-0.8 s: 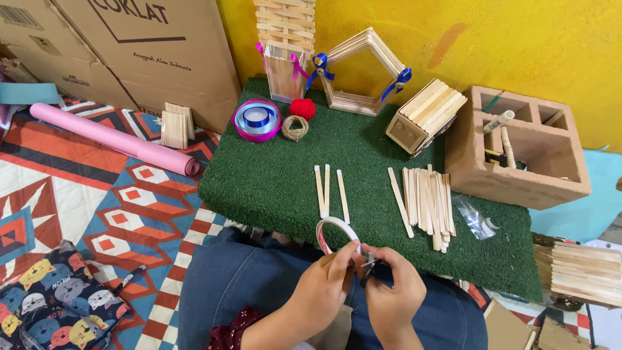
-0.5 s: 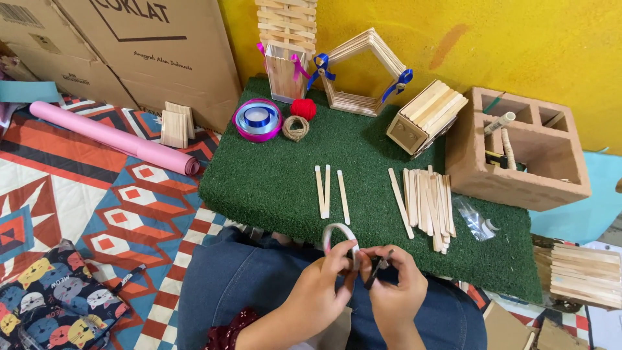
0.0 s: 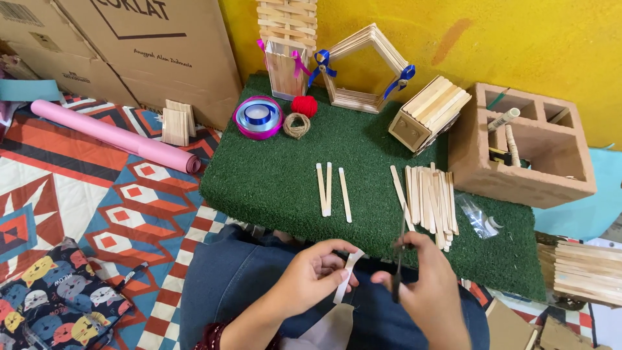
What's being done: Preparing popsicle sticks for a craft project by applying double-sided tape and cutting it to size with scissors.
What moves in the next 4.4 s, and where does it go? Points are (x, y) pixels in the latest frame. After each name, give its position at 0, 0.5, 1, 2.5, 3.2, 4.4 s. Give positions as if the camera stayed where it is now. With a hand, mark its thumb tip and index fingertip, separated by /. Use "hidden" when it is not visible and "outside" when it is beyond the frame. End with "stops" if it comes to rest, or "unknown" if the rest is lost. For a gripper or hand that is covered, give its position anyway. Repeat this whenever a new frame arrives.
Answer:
roll of white double-sided tape: (347, 276) (345, 279) (347, 286) (339, 272) (339, 228) (318, 222)
black-handled scissors: (398, 261) (392, 279) (388, 285) (409, 267) (383, 279) (380, 219)
left hand: (344, 277)/(356, 253) (342, 277)/(357, 245) (344, 286)/(361, 257) (334, 282)/(349, 231) (354, 268)/(357, 265) (334, 246)/(339, 236)
right hand: (368, 281)/(399, 245) (382, 323)/(394, 286) (381, 325)/(394, 290) (397, 297)/(413, 274) (402, 302)/(399, 272) (384, 250)/(397, 249)

